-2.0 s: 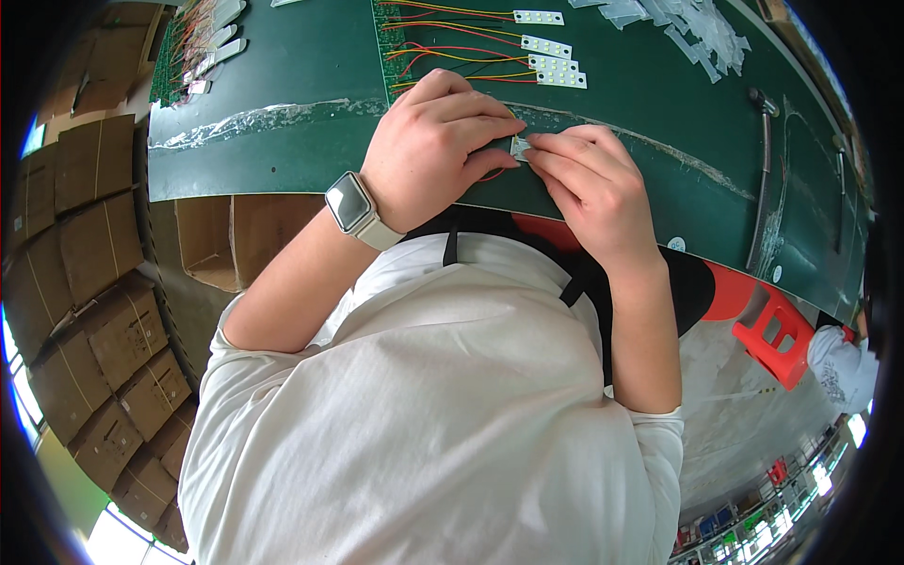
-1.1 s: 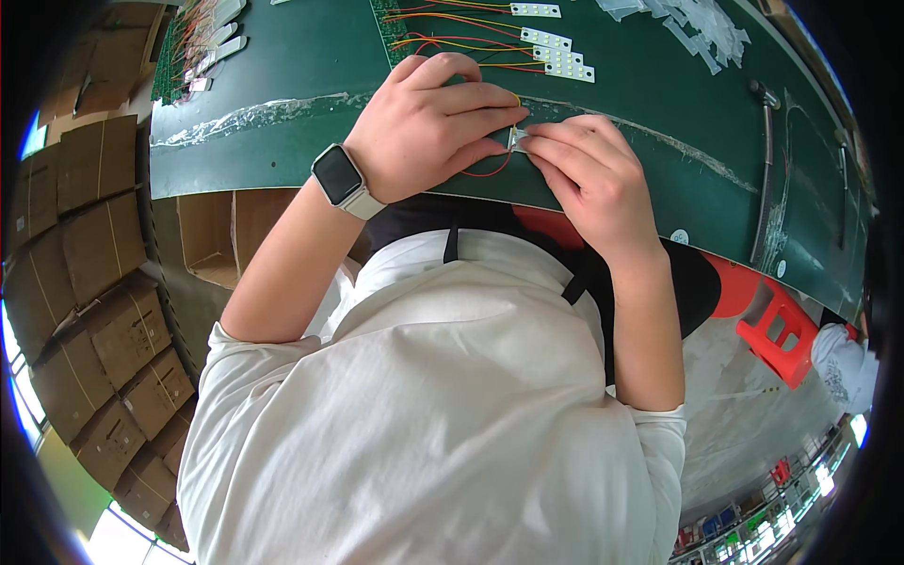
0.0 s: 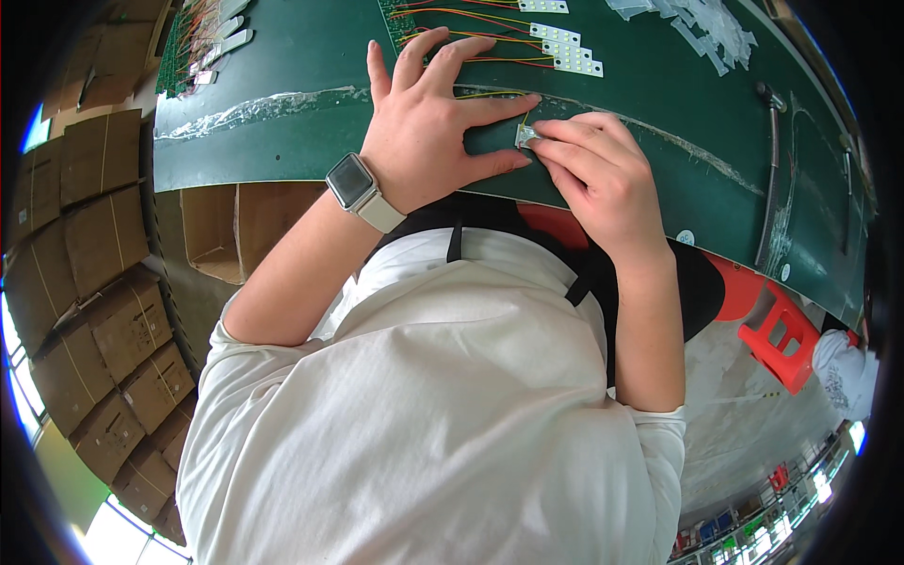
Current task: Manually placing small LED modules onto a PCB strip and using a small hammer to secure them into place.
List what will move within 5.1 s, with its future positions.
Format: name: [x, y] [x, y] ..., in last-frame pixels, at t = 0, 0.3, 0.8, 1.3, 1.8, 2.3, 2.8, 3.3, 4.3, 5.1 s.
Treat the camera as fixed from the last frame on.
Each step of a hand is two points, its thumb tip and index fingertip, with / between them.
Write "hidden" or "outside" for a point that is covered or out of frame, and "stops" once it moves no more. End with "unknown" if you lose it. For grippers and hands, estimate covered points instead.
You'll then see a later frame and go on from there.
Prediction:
white plastic LED housing: [527, 137] [528, 138] [528, 138] [537, 137] [548, 146] stops
translucent plastic cover: hidden hidden hidden hidden hidden [658, 28] [649, 198] [642, 210] [625, 237] [582, 168]
left hand: [507, 156]/[529, 104] [510, 161]/[530, 114] [516, 159]/[533, 113] [512, 160]/[534, 109] [516, 175]/[536, 121] [517, 168]/[536, 113] [516, 173]/[535, 115] stops
right hand: [547, 157]/[542, 141] [549, 158]/[544, 142] [549, 158]/[544, 142] [554, 160]/[549, 133] [640, 30]/[644, 5] [656, 31]/[658, 24] [658, 212]/[665, 205] [639, 175]/[665, 201] [603, 222]/[600, 192] [571, 183]/[580, 141]

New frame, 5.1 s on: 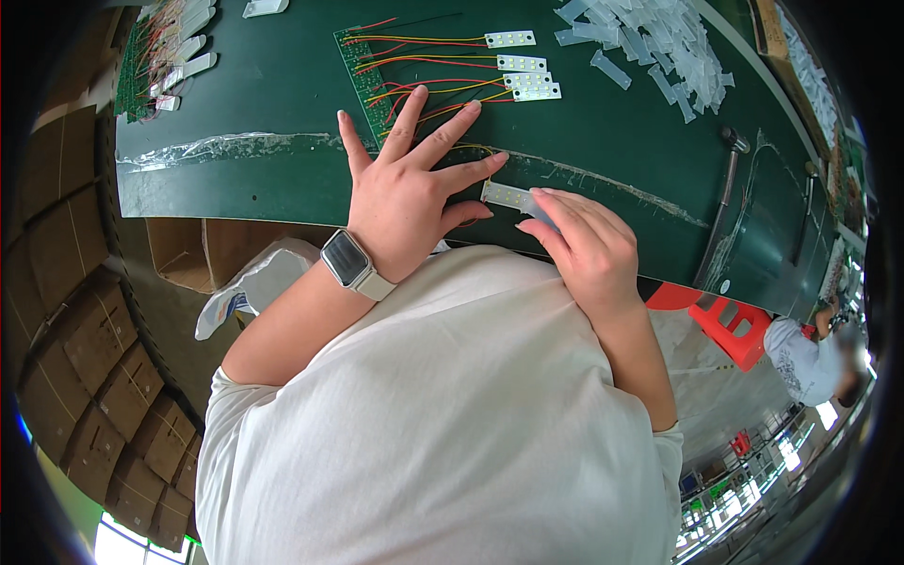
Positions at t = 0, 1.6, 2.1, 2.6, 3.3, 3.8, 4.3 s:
translucent plastic cover: [538, 210] [508, 193] [505, 194] [507, 194] stops
small hammer: [726, 195] [726, 195] [726, 195] [726, 195] [726, 195] [730, 184] [579, 246]
right hand: [528, 223]/[539, 192] [496, 208]/[505, 184] [497, 208]/[504, 183] [497, 205]/[505, 183] [499, 204]/[510, 177] [715, 202]/[729, 203] [583, 283]/[590, 265]

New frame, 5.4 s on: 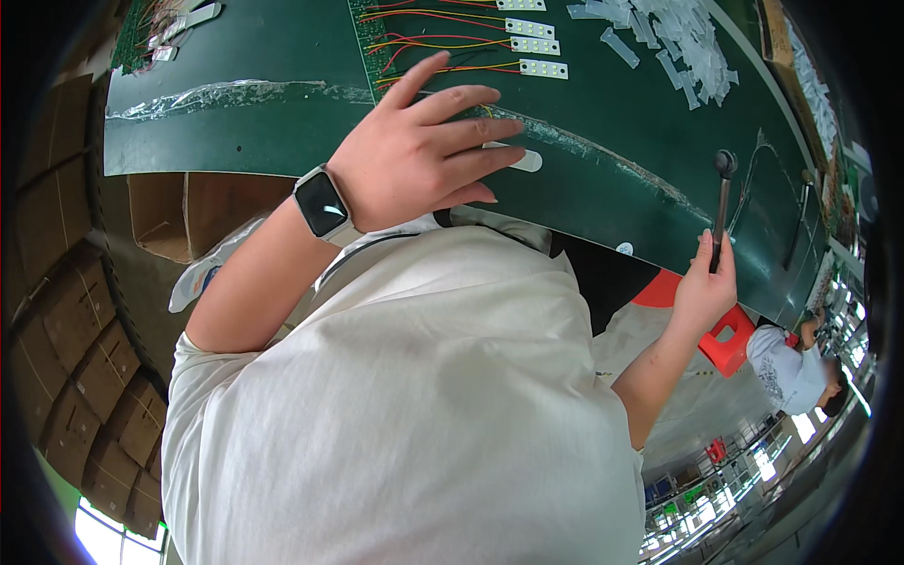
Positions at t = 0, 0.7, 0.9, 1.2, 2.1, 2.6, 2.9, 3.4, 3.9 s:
white plastic LED housing: hidden hidden hidden hidden outside [561, 127] [576, 116] [571, 113] [545, 97]
green PCB strip with wired LED modules: [374, 51] [374, 51] [374, 51] [374, 51] [374, 51] [374, 51] [374, 51] [363, 12] [369, 28]
left hand: [475, 191]/[516, 144] [502, 189]/[534, 123] [425, 0]/outside outside outside [506, 123]/[517, 62] [468, 70]/[472, 55] [470, 65]/[469, 55] [475, 79]/[480, 69]
right hand: [705, 231]/[716, 228] [706, 217]/[714, 207] [705, 253]/[690, 231] [730, 277]/[715, 222] [670, 229]/[668, 202] [573, 150]/[592, 136] [583, 130]/[594, 117] [571, 125]/[588, 76] [550, 116]/[540, 88]

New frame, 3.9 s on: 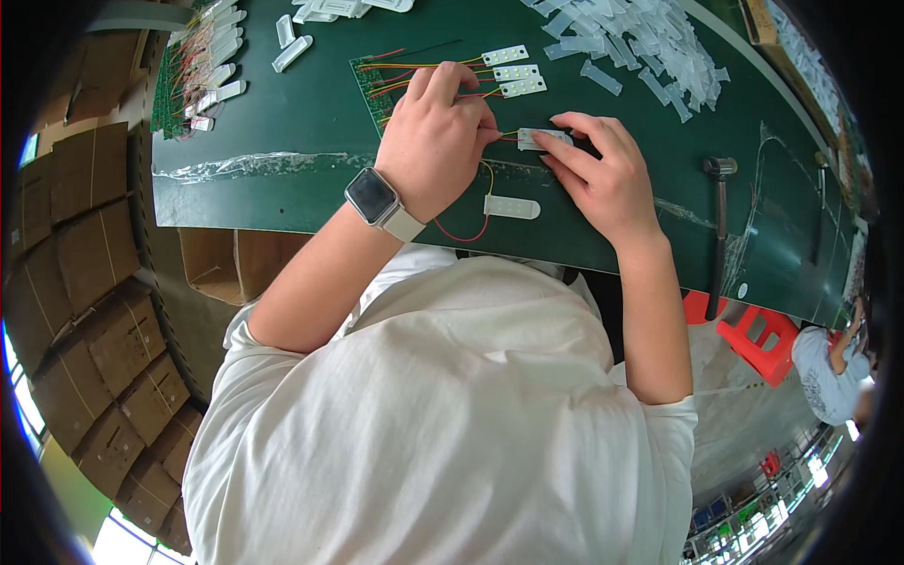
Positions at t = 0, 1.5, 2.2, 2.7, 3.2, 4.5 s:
green PCB strip with wired LED modules: [377, 102] [388, 101] [380, 87] [394, 128] [401, 105] [393, 86]
left hand: [479, 132]/[481, 124] [512, 165]/[517, 151] [473, 138]/[483, 122] [444, 143]/[455, 116] [424, 117]/[452, 101] [491, 140]/[481, 135]

